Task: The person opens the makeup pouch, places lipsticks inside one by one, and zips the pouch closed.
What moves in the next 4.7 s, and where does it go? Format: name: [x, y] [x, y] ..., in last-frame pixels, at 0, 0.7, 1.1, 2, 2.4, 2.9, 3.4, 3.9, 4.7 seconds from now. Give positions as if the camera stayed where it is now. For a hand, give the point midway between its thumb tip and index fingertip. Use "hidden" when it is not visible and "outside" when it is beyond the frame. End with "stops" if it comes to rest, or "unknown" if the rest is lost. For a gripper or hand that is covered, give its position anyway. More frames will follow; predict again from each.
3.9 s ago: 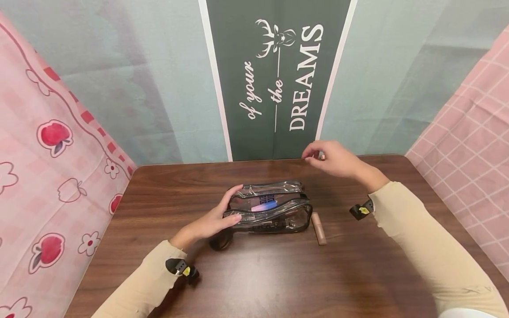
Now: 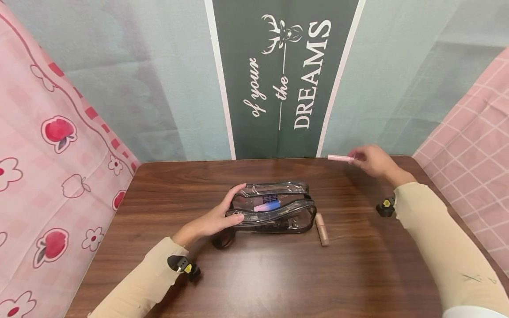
pink lip gloss tube: [344, 159] [340, 153] [338, 151] [339, 150] [335, 156] [319, 168] [301, 177] [287, 184] [270, 194]
right hand: [357, 160] [352, 153] [350, 152] [353, 151] [349, 159] [333, 170] [314, 178] [300, 186] [283, 195]

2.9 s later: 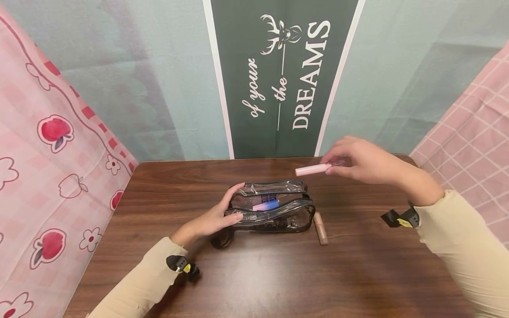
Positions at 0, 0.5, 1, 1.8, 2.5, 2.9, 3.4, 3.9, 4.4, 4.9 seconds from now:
pink lip gloss tube: [317, 169] [299, 178] [286, 184] [269, 195] [265, 197] [258, 207] stops
right hand: [331, 171] [313, 179] [299, 187] [281, 196] [278, 195] [277, 192] [281, 192] [296, 186] [322, 185] [327, 202]

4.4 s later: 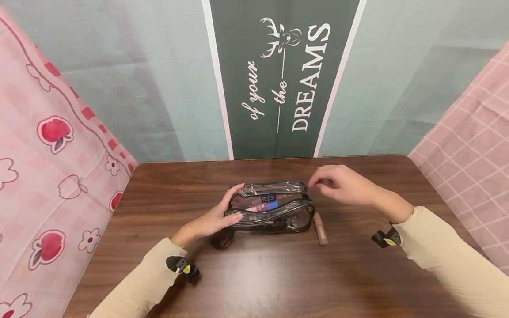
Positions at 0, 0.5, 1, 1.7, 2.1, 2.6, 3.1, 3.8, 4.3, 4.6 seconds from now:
beige lipstick tube: [321, 229] [321, 229] [321, 229] [319, 232] [319, 232] [317, 232] [317, 233] [321, 231] [325, 227] [329, 221]
right hand: [321, 188] [326, 205] [325, 220] [324, 231] [327, 232] [328, 235] [327, 236] [332, 233] [336, 229] [339, 224]

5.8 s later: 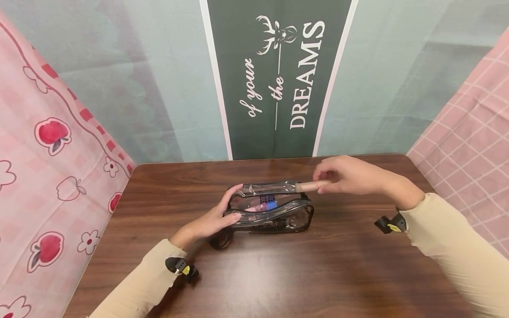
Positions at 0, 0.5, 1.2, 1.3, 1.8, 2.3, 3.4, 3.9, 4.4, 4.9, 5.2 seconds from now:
beige lipstick tube: [313, 185] [292, 188] [275, 193] [275, 194] [274, 201] [278, 203] stops
right hand: [324, 191] [303, 191] [286, 198] [285, 199] [284, 199] [283, 195] [288, 190] [297, 185] [310, 184] [319, 192] [321, 203]

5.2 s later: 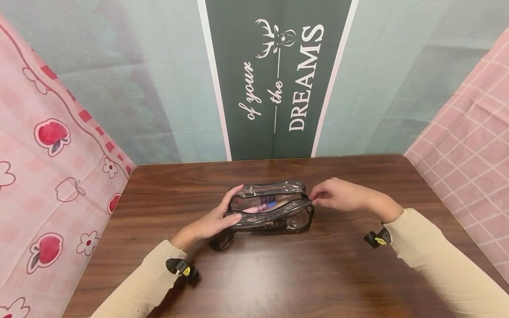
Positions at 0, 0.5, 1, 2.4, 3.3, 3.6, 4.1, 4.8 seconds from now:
right hand: [319, 206] [318, 214] [317, 216] [324, 213] [320, 209] [320, 209] [324, 203] [325, 200]

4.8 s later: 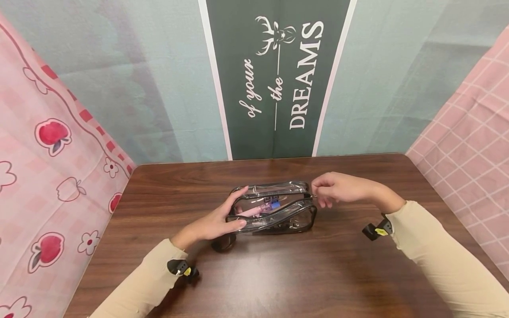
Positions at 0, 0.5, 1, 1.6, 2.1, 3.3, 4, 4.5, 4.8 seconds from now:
right hand: [327, 197] [324, 196] [319, 196] [307, 193] [304, 193] [291, 198] [284, 198] [278, 199] [273, 200]

